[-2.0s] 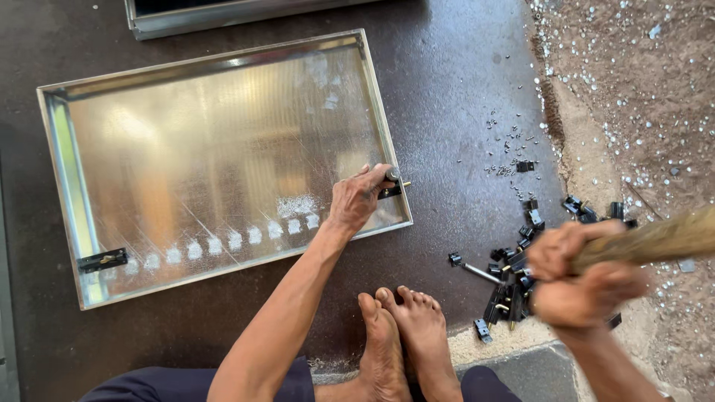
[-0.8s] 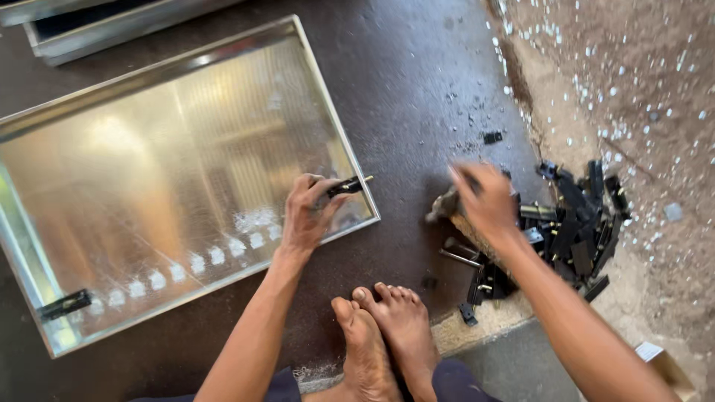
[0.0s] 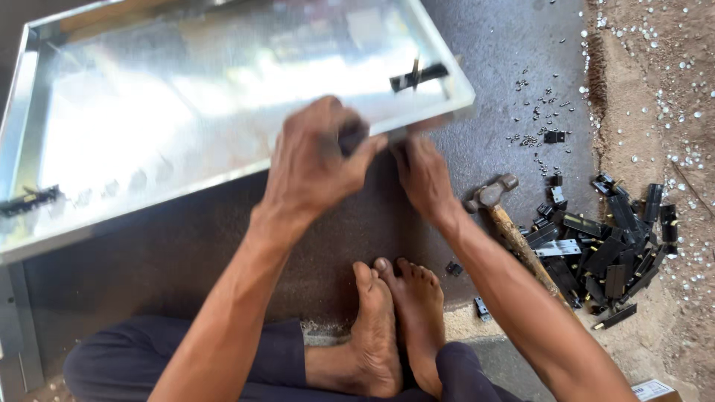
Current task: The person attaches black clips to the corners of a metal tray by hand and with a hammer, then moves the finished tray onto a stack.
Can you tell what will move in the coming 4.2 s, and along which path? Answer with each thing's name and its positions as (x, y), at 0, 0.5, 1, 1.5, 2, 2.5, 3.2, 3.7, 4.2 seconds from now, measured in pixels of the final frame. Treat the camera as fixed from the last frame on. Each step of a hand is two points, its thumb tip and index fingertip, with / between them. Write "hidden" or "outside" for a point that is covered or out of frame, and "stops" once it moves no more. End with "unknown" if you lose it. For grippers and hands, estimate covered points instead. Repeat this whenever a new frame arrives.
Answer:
wooden-handled ball-peen hammer: (514, 237) (508, 230) (433, 195) (441, 196) (423, 183) (417, 185) (573, 174) (510, 173) (421, 187)
metal tray with a row of white marks: (218, 106) (233, 117) (217, 110) stops
left hand: (371, 153)/(356, 147) (375, 190)/(366, 185) (376, 194)/(369, 187) (377, 192)/(371, 188) (378, 192)/(374, 185) (375, 189)/(369, 184) (373, 128)/(369, 122) (368, 116)/(373, 115) (372, 115)/(369, 104)
right hand: (396, 154)/(401, 150) (521, 264)/(548, 256) (461, 249)/(465, 269) (464, 248)/(462, 275) (451, 240)/(453, 263) (450, 236)/(456, 262) (520, 228)/(491, 239) (472, 222)/(464, 240) (459, 244)/(454, 255)

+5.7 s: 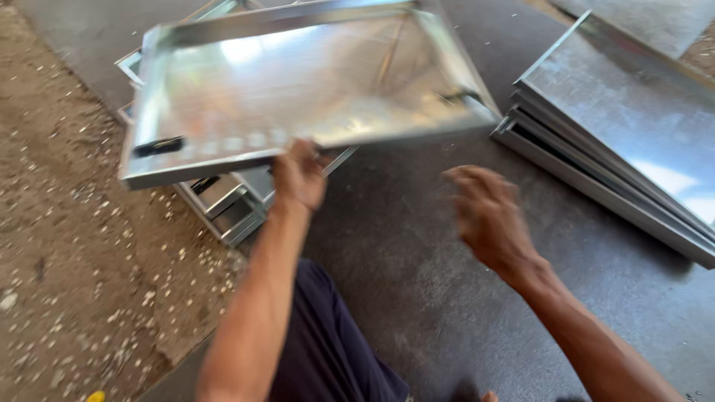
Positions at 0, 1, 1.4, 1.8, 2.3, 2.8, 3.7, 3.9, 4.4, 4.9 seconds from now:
wooden-handled ball-peen hammer: hidden hidden (553, 379) outside outside outside stops
metal tray with a row of white marks: (307, 89) (261, 77) outside hidden hidden hidden hidden hidden hidden hidden
plain shiny metal tray: (637, 117) (637, 117) (686, 75) outside (534, 224) (453, 233) (457, 244) stops
black latch clip with brass pin: hidden hidden hidden hidden hidden hidden (603, 283) (611, 277) (651, 276) (663, 274)
left hand: (304, 142)/(301, 147) (290, 119)/(277, 112) (585, 141)/(600, 115) (653, 133)/(638, 118) (488, 303)/(490, 288) (430, 335)/(426, 307) (528, 285)/(543, 269) (540, 279)/(550, 264) (575, 289)/(584, 276) (583, 288)/(588, 278)
right hand: (459, 204)/(451, 182) (501, 329)/(500, 319) (530, 374)/(535, 367) outside/(548, 400) outside outside (656, 386)/(667, 386) (655, 389)/(662, 392) (621, 307)/(623, 301) (603, 304)/(605, 309)

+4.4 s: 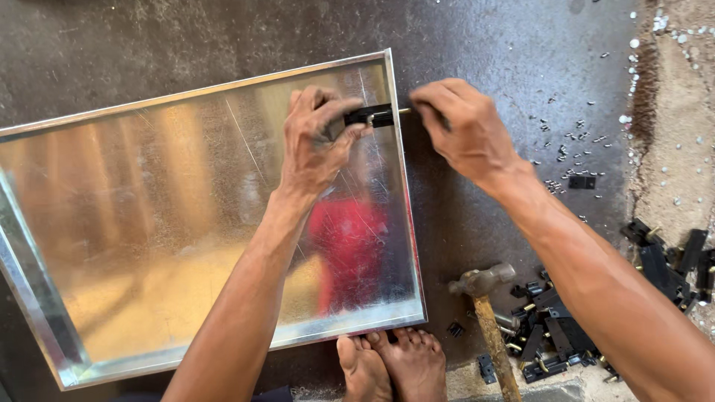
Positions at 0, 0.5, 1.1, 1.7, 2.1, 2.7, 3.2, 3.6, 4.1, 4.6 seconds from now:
wooden-handled ball-peen hammer: (490, 329) (490, 329) (490, 331) (473, 181) (462, 156) (536, 195) (538, 204) (502, 217) outside (492, 180)
black latch clip with brass pin: (374, 116) (375, 107) (393, 122) (374, 145) (359, 134) (383, 182) stops
slim steel punch rod: hidden hidden hidden (479, 344) (479, 344) (483, 328) (485, 316) (383, 91) (403, 97) (378, 100)
left hand: (367, 131)/(359, 106) (371, 126)/(362, 110) (387, 127)/(369, 117) (386, 135)/(375, 121) (383, 128)/(375, 124) (464, 318)/(480, 310) (478, 380)/(484, 337) (393, 102)/(396, 82) (402, 107)/(402, 90) (394, 98)/(398, 90)
right hand: (425, 104)/(420, 95) (401, 133)/(411, 129) (483, 354)/(515, 334) (486, 253)/(482, 260) (466, 216)/(470, 233) (538, 258)/(531, 282) (547, 261)/(543, 287) (520, 269)/(521, 296) (682, 293)/(629, 266) (516, 231)/(530, 263)

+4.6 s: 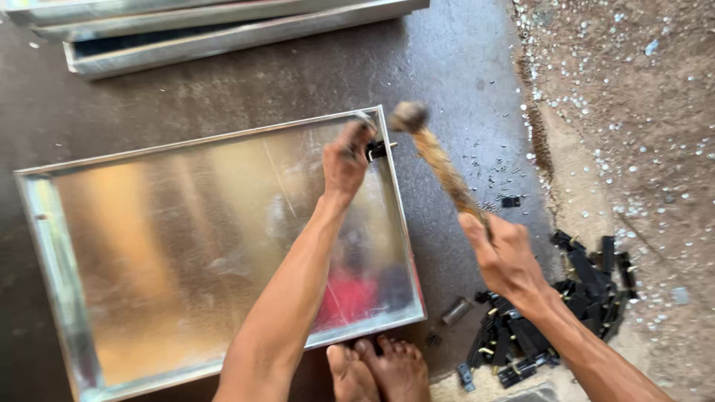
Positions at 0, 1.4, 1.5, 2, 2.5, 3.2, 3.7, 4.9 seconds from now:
wooden-handled ball-peen hammer: (444, 170) (470, 140) (426, 169) (442, 232) (505, 303) (505, 303) hidden (432, 200)
plain shiny metal tray: (229, 257) (229, 257) (229, 257) (229, 257) (229, 257) (238, 240) (229, 202) (257, 248)
black latch clip with brass pin: (377, 150) (377, 150) (377, 150) (377, 150) (407, 146) (370, 148) (375, 345) (387, 137)
slim steel punch rod: (360, 132) (486, 205) (495, 210) stops
short thick steel cylinder punch: (456, 310) (380, 127) (373, 125) (368, 111) (538, 276) stops
left hand: (372, 128)/(375, 122) (377, 134)/(378, 120) (374, 131)/(376, 112) (376, 124)/(377, 112) (381, 161)/(371, 138) (337, 340)/(318, 337) (215, 266)/(192, 292) (370, 141)/(339, 86)
right hand: (470, 216)/(486, 245) (485, 201)/(470, 213) (457, 210)/(460, 238) (463, 278)/(462, 274) (523, 211)/(534, 196) (505, 252)/(504, 244) (381, 151)/(387, 125) (458, 252)/(456, 269)

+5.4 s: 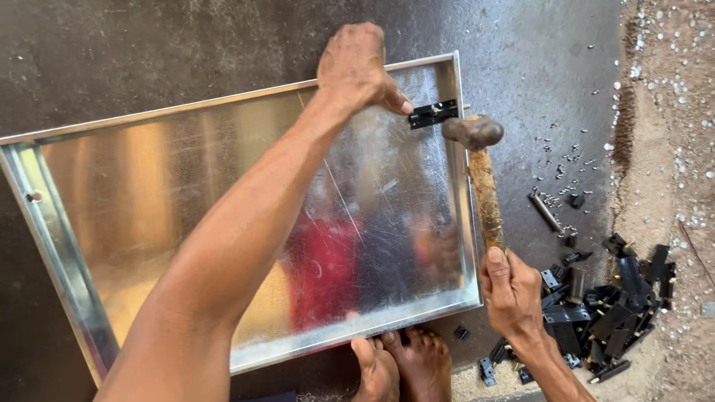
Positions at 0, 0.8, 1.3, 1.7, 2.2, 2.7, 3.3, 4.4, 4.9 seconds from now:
wooden-handled ball-peen hammer: (485, 190) (536, 184) (522, 182) (608, 182) (448, 189) (503, 180) (494, 215) stops
plain shiny metal tray: (257, 218) (257, 218) (257, 218) (257, 218) (257, 218) (231, 222) outside (174, 187) (188, 217)
black latch clip with brass pin: (433, 114) (433, 114) (433, 114) (433, 114) (433, 114) (406, 88) hidden (19, 368) (21, 392)
left hand: (407, 110)/(368, 68) (407, 116)/(370, 69) (404, 116)/(372, 32) (402, 111)/(368, 30) (404, 108)/(367, 29) (405, 78)/(375, 36) (436, 365)/(377, 222) (354, 243)/(331, 235) (483, 274)/(470, 260)
right hand: (489, 249)/(482, 280) (513, 260)/(493, 268) (512, 240)/(492, 254) (538, 241)/(510, 255) (469, 243)/(469, 261) (514, 236)/(524, 252) (404, 254)/(418, 217) (545, 225)/(564, 209) (530, 272)/(517, 267)

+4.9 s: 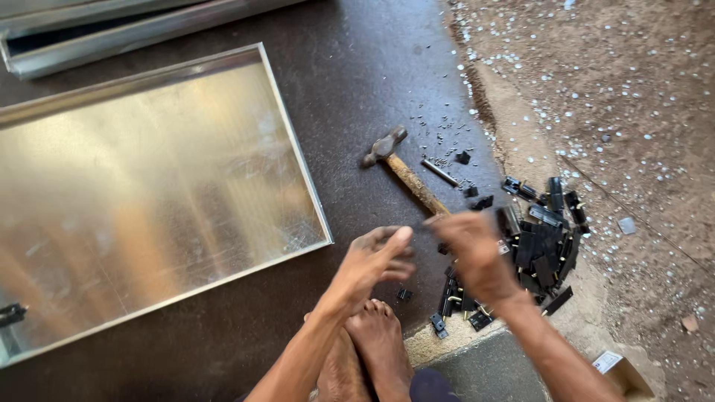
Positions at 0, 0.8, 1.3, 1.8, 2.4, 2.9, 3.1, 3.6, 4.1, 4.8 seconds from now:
wooden-handled ball-peen hammer: (416, 185) (416, 185) (416, 185) (416, 185) (416, 185) (416, 185) (424, 188) (384, 229) (366, 216) (450, 272)
black latch clip with brass pin: (430, 227) (356, 200) (262, 223) (306, 218) (315, 211) (328, 205) (331, 203) (335, 204) (336, 201) (319, 209)
slim steel punch rod: (440, 172) (440, 172) (440, 172) (440, 172) (440, 172) (440, 172) (440, 172) (440, 172) (440, 172) (441, 186)
left hand: (401, 238)/(400, 236) (340, 235)/(325, 222) (256, 245)/(245, 214) (292, 227)/(293, 214) (298, 225)/(293, 212) (314, 216)/(310, 204) (315, 219)/(311, 206) (318, 217)/(312, 211) (317, 213)/(313, 209) (432, 179)/(436, 176)
right hand: (455, 233)/(438, 229) (357, 219)/(357, 208) (423, 153)/(428, 147) (357, 201)/(351, 196) (322, 227)/(330, 225) (372, 213)/(384, 193) (436, 214)/(458, 206) (401, 269)/(405, 280) (389, 251)/(403, 274) (467, 314)/(469, 337)

